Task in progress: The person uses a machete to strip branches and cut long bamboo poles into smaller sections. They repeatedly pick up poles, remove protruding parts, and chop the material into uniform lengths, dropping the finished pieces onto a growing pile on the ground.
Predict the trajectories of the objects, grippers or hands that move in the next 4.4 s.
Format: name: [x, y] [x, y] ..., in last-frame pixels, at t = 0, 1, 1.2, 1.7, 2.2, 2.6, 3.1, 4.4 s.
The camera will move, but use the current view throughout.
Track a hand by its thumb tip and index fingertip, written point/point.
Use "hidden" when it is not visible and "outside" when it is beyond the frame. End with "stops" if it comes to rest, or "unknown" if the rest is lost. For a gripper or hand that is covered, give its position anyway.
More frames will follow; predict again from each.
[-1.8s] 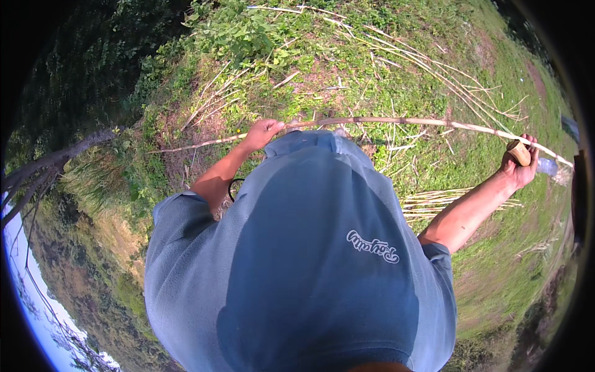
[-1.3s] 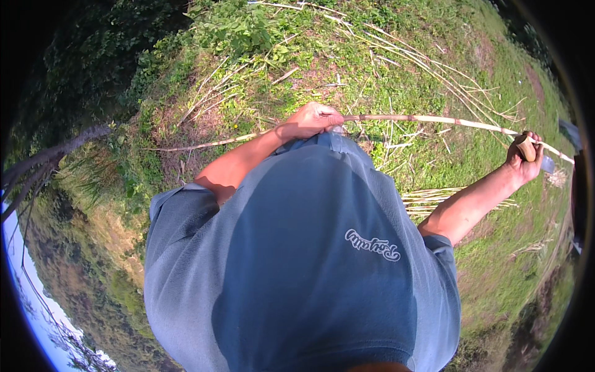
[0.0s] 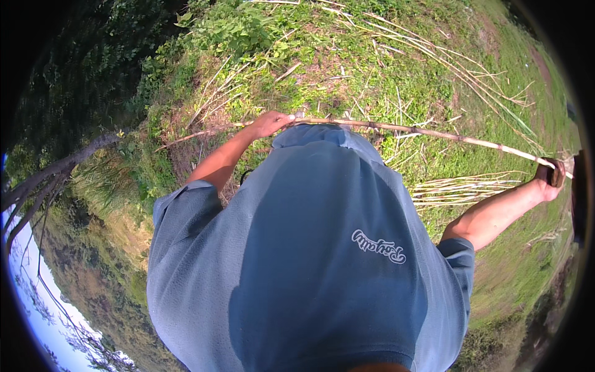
machete with wooden handle: [563, 167] [545, 112] [562, 118] [511, 104] [466, 100] [445, 86] [457, 85] [465, 86]
thin pale bamboo pole: [381, 126] [358, 102] [364, 101] [392, 99] [401, 106] [403, 103] [406, 119] [397, 118]
left hand: [295, 115]/[292, 122] [333, 113]/[329, 109] [291, 123]/[285, 119] [354, 109]/[355, 100] [367, 116]/[363, 112] [368, 113]/[364, 110] [370, 127]/[366, 125] [383, 118]/[380, 139]
right hand: [564, 173]/[563, 174] [512, 87]/[506, 77] [539, 96]/[533, 86] [472, 140]/[470, 142] [460, 144]/[459, 152] [459, 132]/[458, 143] [456, 128]/[452, 134] [449, 109]/[440, 108]

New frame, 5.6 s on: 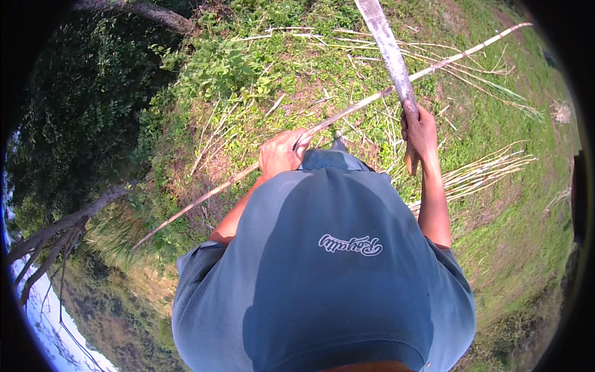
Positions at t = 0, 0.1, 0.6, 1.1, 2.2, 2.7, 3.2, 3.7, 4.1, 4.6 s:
machete with wooden handle: [395, 65] [418, 58] [423, 62] [433, 52] [357, 71] [476, 54] [407, 83] [418, 164] [443, 186] [412, 285]
thin pale bamboo pole: [346, 112] [347, 115] [352, 116] [363, 123] [352, 122] [376, 116] [358, 107] [372, 105] [428, 97] [501, 198]
left hand: [308, 140]/[304, 134] [315, 142]/[310, 137] [328, 141]/[321, 134] [334, 152]/[327, 143] [341, 144]/[329, 141] [226, 219]/[222, 223] [276, 163]/[273, 164] [257, 174]/[254, 175] [312, 149]/[306, 149] [449, 218]/[443, 214]
right hand: [406, 103]/[403, 117] [415, 98]/[411, 112] [420, 99]/[415, 112] [420, 78]/[413, 83] [363, 115]/[364, 120] [456, 68]/[456, 71] [390, 107]/[392, 113] [389, 179]/[389, 185] [410, 196]/[406, 198] [391, 279]/[386, 279]

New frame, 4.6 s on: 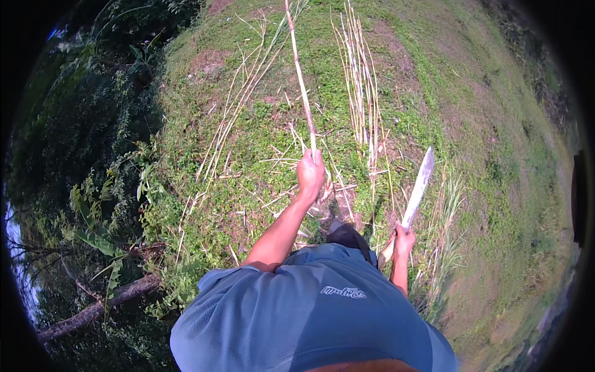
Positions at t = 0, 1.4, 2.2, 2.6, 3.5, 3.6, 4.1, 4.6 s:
machete with wooden handle: [416, 195] [378, 220] [298, 192] [258, 178] [273, 192] [263, 185] [233, 145] [208, 120]
yellowish bamboo pole with leafy tip: [240, 107] [240, 107] [240, 107] [240, 107] [220, 167] [217, 161] [189, 149] [176, 217]
left hand: [319, 151]/[317, 156] [227, 299]/[230, 299] [219, 276]/[222, 277] [183, 235]/[187, 238] [209, 206]/[210, 209] [207, 206]/[207, 210] [160, 235]/[158, 238] [138, 324]/[145, 331]
right hand: [397, 223]/[398, 227] [387, 228]/[390, 229] [312, 222]/[318, 221] [266, 192]/[271, 193] [265, 210]/[266, 212] [256, 204]/[257, 205] [233, 173]/[235, 172] [202, 146]/[212, 145]

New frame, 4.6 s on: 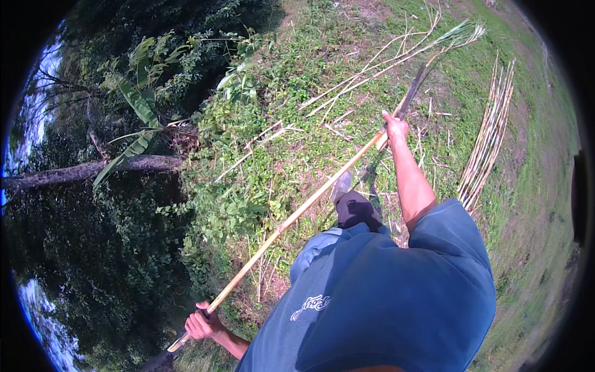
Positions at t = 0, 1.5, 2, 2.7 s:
machete with wooden handle: [409, 96] [393, 182] [381, 204] [364, 212]
yellowish bamboo pole with leafy tip: [325, 186] [350, 278] [361, 298] [326, 300]
left hand: [195, 304]/[204, 315] outside outside outside
right hand: [383, 114]/[391, 120] [414, 215]/[418, 210] [420, 224]/[422, 216] [402, 247]/[405, 245]

